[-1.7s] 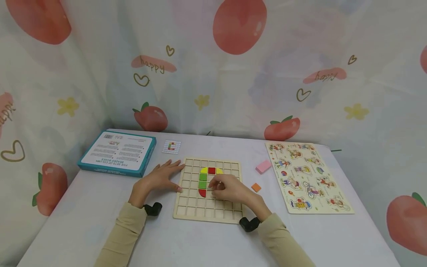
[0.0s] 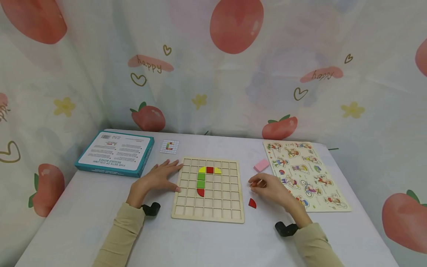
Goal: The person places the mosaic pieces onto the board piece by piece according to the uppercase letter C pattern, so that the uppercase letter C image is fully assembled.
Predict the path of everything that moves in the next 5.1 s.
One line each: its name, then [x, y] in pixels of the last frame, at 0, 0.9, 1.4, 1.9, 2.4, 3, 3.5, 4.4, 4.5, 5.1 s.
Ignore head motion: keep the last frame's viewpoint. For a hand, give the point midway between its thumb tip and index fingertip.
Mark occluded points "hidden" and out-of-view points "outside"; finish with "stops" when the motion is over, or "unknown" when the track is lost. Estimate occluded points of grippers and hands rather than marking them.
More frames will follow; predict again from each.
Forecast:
orange square mosaic tile: [254, 185] [252, 186] [251, 188] [251, 186] [242, 188] [227, 190] [217, 191] [208, 193] stops
right hand: [257, 186] [259, 186] [258, 188] [254, 186] [249, 187] [235, 189] [226, 190] [217, 193] [217, 193] [222, 192]

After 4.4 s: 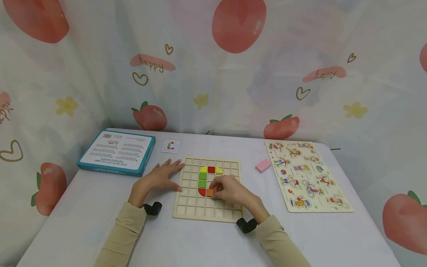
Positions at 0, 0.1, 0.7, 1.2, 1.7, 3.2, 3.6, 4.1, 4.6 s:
red quarter-circle mosaic tile: [254, 204] [254, 204] [254, 204] [254, 204] [254, 204] [250, 197] [242, 196] [229, 194] [220, 194]
right hand: [218, 193] [218, 193] [224, 192] [237, 190] [253, 194] [255, 198] [248, 195] [236, 192] [228, 192]

